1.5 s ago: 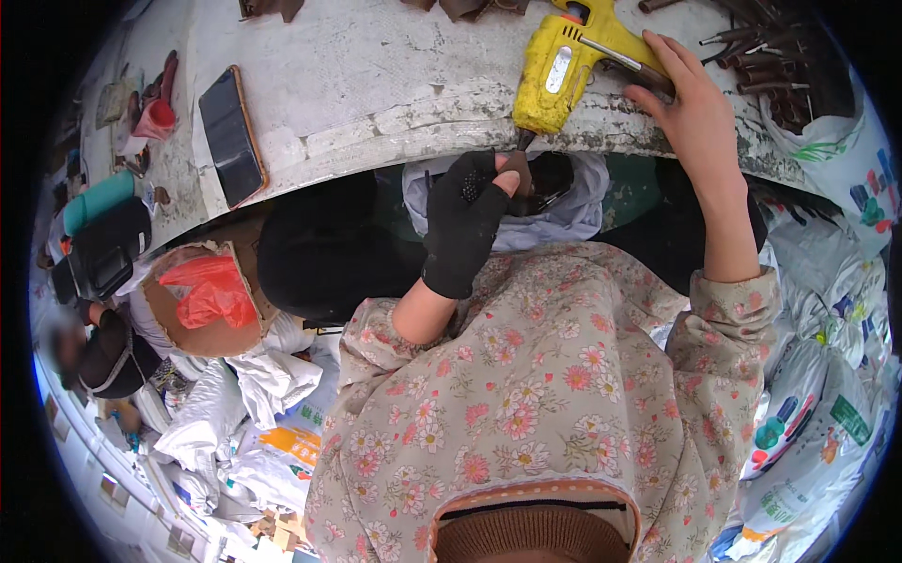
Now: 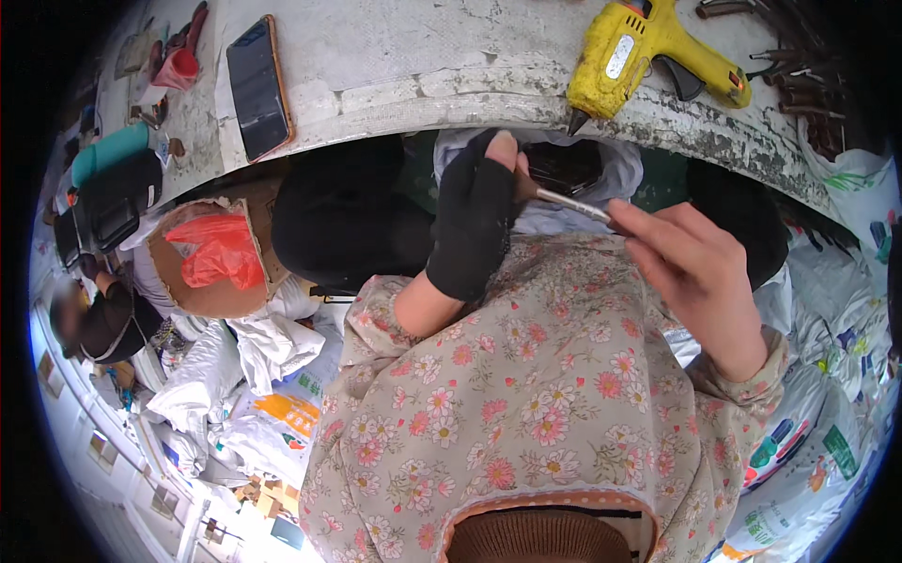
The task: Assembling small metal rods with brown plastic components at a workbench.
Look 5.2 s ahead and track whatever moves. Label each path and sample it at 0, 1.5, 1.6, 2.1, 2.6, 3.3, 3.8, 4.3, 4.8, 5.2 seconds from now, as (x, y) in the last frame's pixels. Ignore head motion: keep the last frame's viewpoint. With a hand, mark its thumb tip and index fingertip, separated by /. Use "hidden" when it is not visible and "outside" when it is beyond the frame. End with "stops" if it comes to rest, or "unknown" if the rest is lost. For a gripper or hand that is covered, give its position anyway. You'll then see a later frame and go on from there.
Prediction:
brown-handled metal rod: hidden (769, 17) (758, 9) (686, 54) (686, 58) (610, 219) (567, 219) (542, 178) hidden hidden
small brown plastic piece: hidden (380, 12) (431, 82) (552, 158) (563, 148) (529, 177) (529, 200) hidden hidden hidden
left hand: (506, 143)/(516, 170) (365, 10)/(362, 2) (424, 78)/(427, 68) (544, 163)/(546, 153) (558, 152)/(559, 149) (509, 126)/(529, 170) (521, 148)/(537, 168) (466, 100)/(449, 78) outside (505, 147)/(506, 139)
right hand: (635, 254)/(617, 206) (776, 33)/(782, 21) (771, 27)/(774, 13) (683, 80)/(707, 37) (686, 87)/(703, 35) (642, 261)/(621, 217) (612, 261)/(583, 220) (552, 186)/(543, 174) (672, 136)/(656, 112) (772, 19)/(773, 8)

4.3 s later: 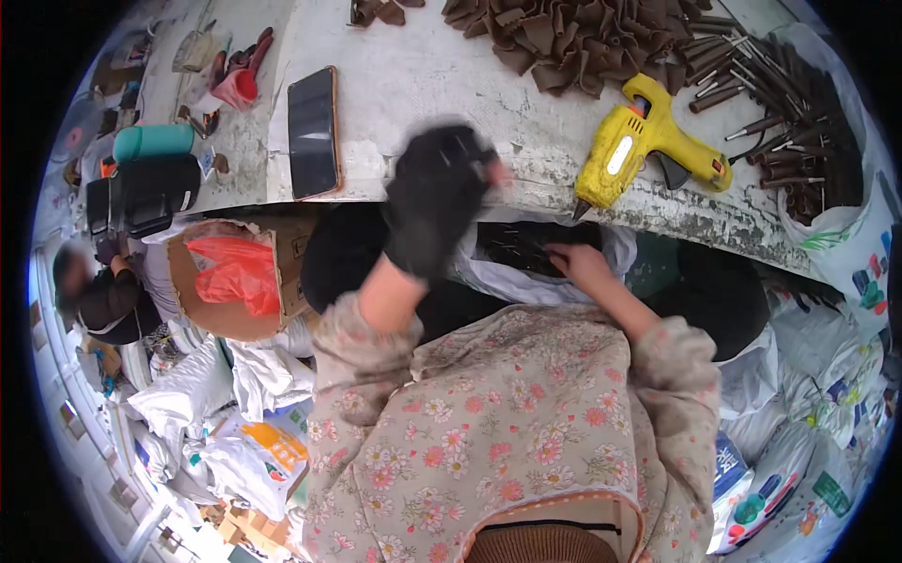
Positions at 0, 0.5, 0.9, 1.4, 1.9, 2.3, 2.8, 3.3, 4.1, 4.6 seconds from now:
brown-handled metal rod: hidden hidden (765, 93) (677, 162) (689, 158) (608, 274) (581, 295) (563, 294) hidden hidden
small brown plastic piece: hidden hidden (536, 234) (562, 235) (567, 231) (535, 238) (546, 274) hidden hidden hidden
small brown plastic piece: (410, 3) (410, 3) (410, 3) (410, 3) (410, 3) hidden hidden hidden (424, 14) (556, 234)
left hand: (492, 179)/(481, 158) (385, 23)/(377, 14) (519, 224)/(520, 216) (555, 232)/(557, 229) (556, 223)/(561, 222) (516, 198)/(537, 216) (535, 221)/(543, 250) (542, 285)/(542, 275) (415, 16)/(407, 12) (537, 232)/(539, 226)
right hand: (554, 260)/(547, 248) (659, 220)/(648, 199) (762, 98)/(764, 86) (665, 176)/(689, 135) (675, 176)/(695, 126) (622, 308)/(612, 258) (622, 335)/(599, 295) (573, 305)/(564, 279) (716, 157)/(716, 145) (741, 100)/(748, 77)

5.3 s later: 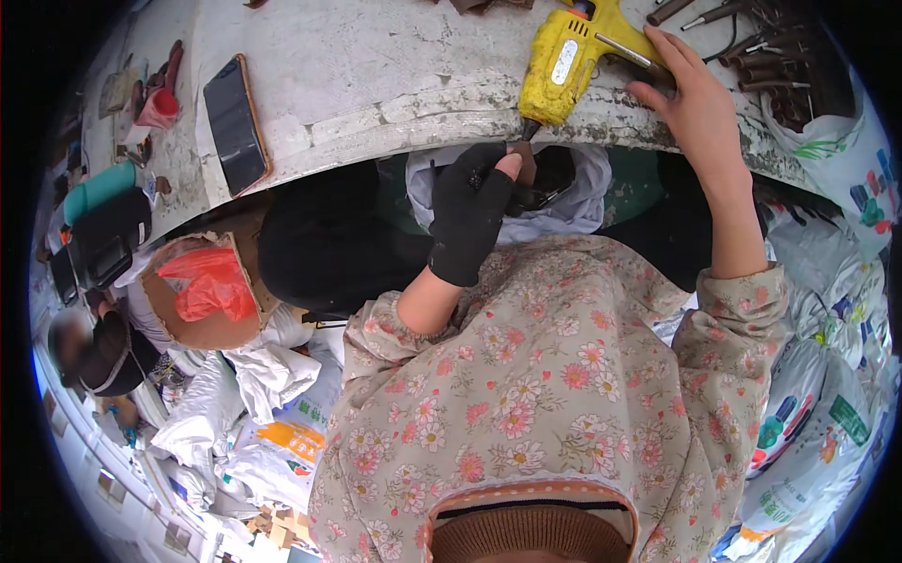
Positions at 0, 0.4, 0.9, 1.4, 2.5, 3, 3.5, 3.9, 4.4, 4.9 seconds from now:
brown-handled metal rod: (644, 62) (585, 143) (563, 224) (547, 232) hidden hidden hidden hidden hidden hidden
small brown plastic piece: (523, 162) (494, 174) (492, 198) hidden hidden hidden hidden hidden hidden hidden
brown-handled metal rod: hidden hidden hidden hidden outside outside (649, 49) (646, 54) (577, 201) (562, 234)
small brown plastic piece: hidden hidden hidden hidden hidden (486, 165) (519, 173) (525, 163) (492, 180) (492, 187)
left hand: (513, 160)/(519, 157) (486, 153)/(501, 157) (491, 168)/(492, 170) (505, 213)/(499, 197) (398, 16)/outside (469, 169)/(463, 149) (510, 174)/(510, 163) (518, 166)/(516, 155) (467, 138)/(481, 158) (475, 148)/(485, 168)
right hand: (637, 84)/(649, 27) (617, 175)/(599, 127) (601, 255)/(571, 218) (567, 256)/(544, 223) outside unknown

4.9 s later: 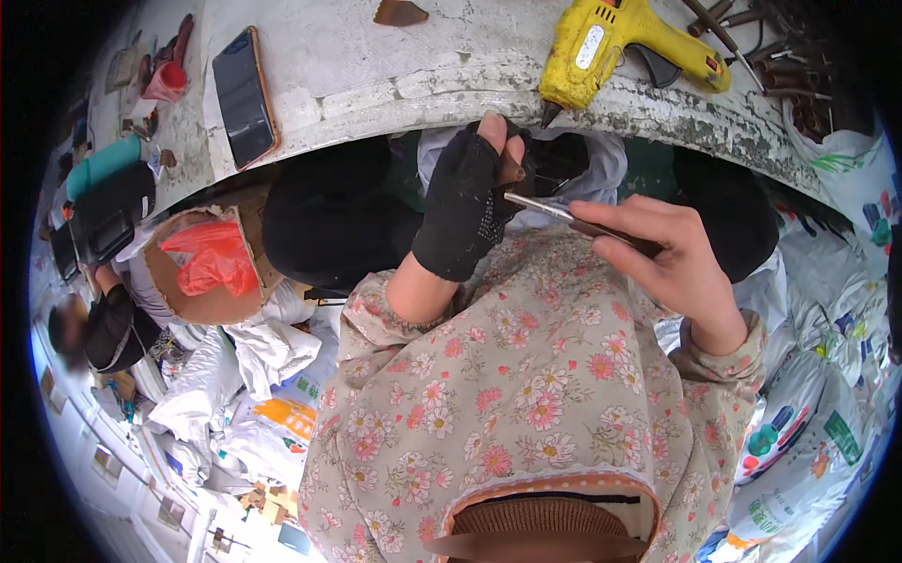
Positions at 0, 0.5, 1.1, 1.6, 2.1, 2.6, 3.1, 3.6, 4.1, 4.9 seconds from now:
brown-handled metal rod: (578, 222) (576, 220) (547, 204) hidden hidden hidden hidden hidden hidden hidden
small brown plastic piece: (509, 170) (509, 189) hidden hidden hidden hidden hidden hidden hidden hidden
brown-handled metal rod: (719, 32) (719, 32) (719, 32) (719, 32) (762, 30) (667, 52) (668, 51) (582, 213) (546, 234) (519, 169)
small brown plastic piece: (400, 13) (400, 13) (400, 13) (402, 17) (527, 163) (541, 149) (537, 148) (499, 174) (504, 214) hidden
left hand: (494, 129)/(503, 151) (512, 152)/(504, 166) (511, 205)/(509, 190) (397, 28)/(390, 13) (509, 165)/(511, 152) (531, 151)/(533, 142) (520, 148)/(529, 141) (495, 131)/(498, 169) (496, 169)/(508, 192) outside
right hand: (604, 251)/(584, 208) (611, 259)/(589, 212) (556, 221)/(546, 197) (557, 206)/(549, 200) (741, 37)/(736, 20) (653, 76)/(680, 24) (659, 81)/(673, 30) (616, 242)/(596, 199) (598, 271)/(570, 233) (520, 186)/(513, 177)

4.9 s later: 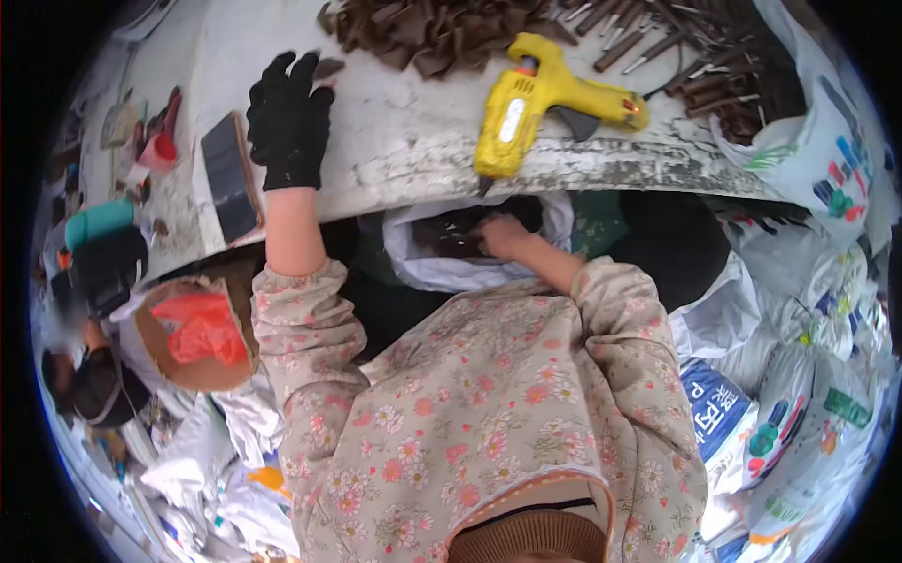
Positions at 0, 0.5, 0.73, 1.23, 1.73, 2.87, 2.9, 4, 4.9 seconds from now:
brown-handled metal rod: hidden (667, 20) (681, 21) (591, 102) (574, 149) (498, 275) (497, 276) hidden hidden
small brown plastic piece: (328, 68) (398, 199) (471, 222) (481, 213) (459, 226) (462, 263) (462, 263) hidden hidden
brown-handled metal rod: hidden hidden hidden hidden hidden hidden hidden (656, 49) (591, 108)
small brown plastic piece: hidden hidden hidden hidden hidden hidden hidden (420, 148) (481, 213)
left hand: (318, 86)/(313, 65) (377, 187)/(388, 178) (461, 230)/(461, 218) (476, 219)/(474, 207) (445, 211)/(459, 216) (462, 256)/(459, 243) (462, 262)/(460, 250) (426, 165)/(414, 140) (469, 217)/(470, 209)
right hand: (480, 249)/(473, 242) (668, 25)/(670, 7) (656, 12)/outside (575, 134)/(596, 75) (570, 175)/(564, 124) (514, 288)/(491, 262) (510, 284)/(490, 260) (665, 59)/(655, 42) (588, 125)/(596, 76)

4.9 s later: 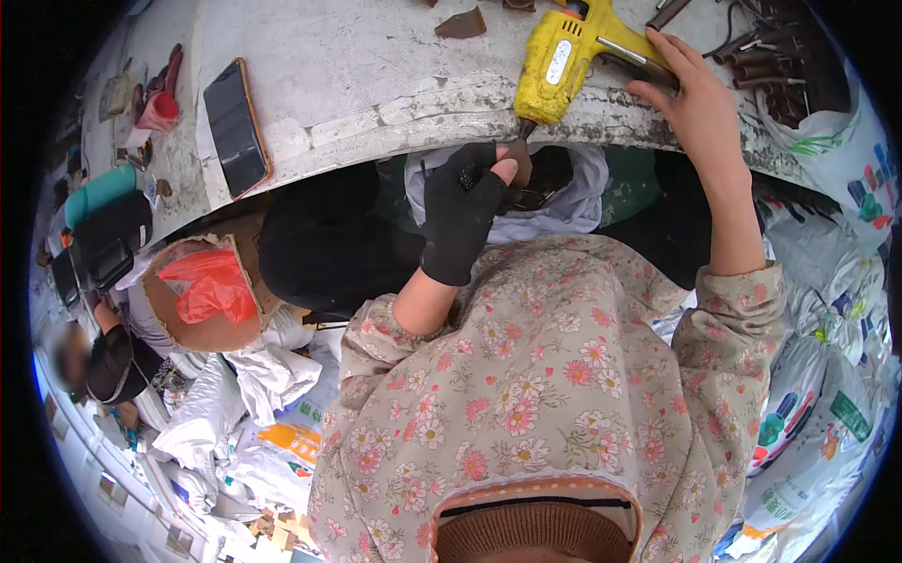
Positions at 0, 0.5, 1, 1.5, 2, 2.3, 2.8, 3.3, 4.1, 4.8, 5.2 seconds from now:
brown-handled metal rod: (644, 62) (570, 207) (549, 224) (532, 231) hidden hidden hidden hidden hidden hidden hidden
small brown plastic piece: (519, 160) (477, 179) (493, 209) hidden hidden hidden hidden hidden hidden hidden hidden
brown-handled metal rod: hidden hidden hidden hidden hidden hidden (704, 18) (629, 52) (568, 199) (538, 225) (533, 242)
small brown plastic piece: (461, 24) (461, 24) (461, 24) (461, 24) (469, 22) (414, 95) (499, 171) (521, 165) (487, 180) (492, 209) hidden
left hand: (506, 163)/(506, 155) (454, 137)/(472, 170) (485, 175)/(486, 177) (496, 225)/(492, 213) (481, 33)/(466, 3) (425, 100)/(426, 71) (493, 180)/(486, 157) (511, 168)/(510, 159) (467, 151)/(484, 161) (485, 165)/(501, 180) (491, 235)/(487, 215)
right hand: (640, 79)/(652, 31) (597, 240)/(573, 195) (597, 256)/(561, 220) (542, 241)/(523, 212) (509, 211)/(499, 203) (676, 39)/(669, 23) (698, 14)/(708, 5) (623, 77)/(643, 30) (600, 231)/(577, 178) (592, 264)/(555, 227) (542, 254)/(520, 224)

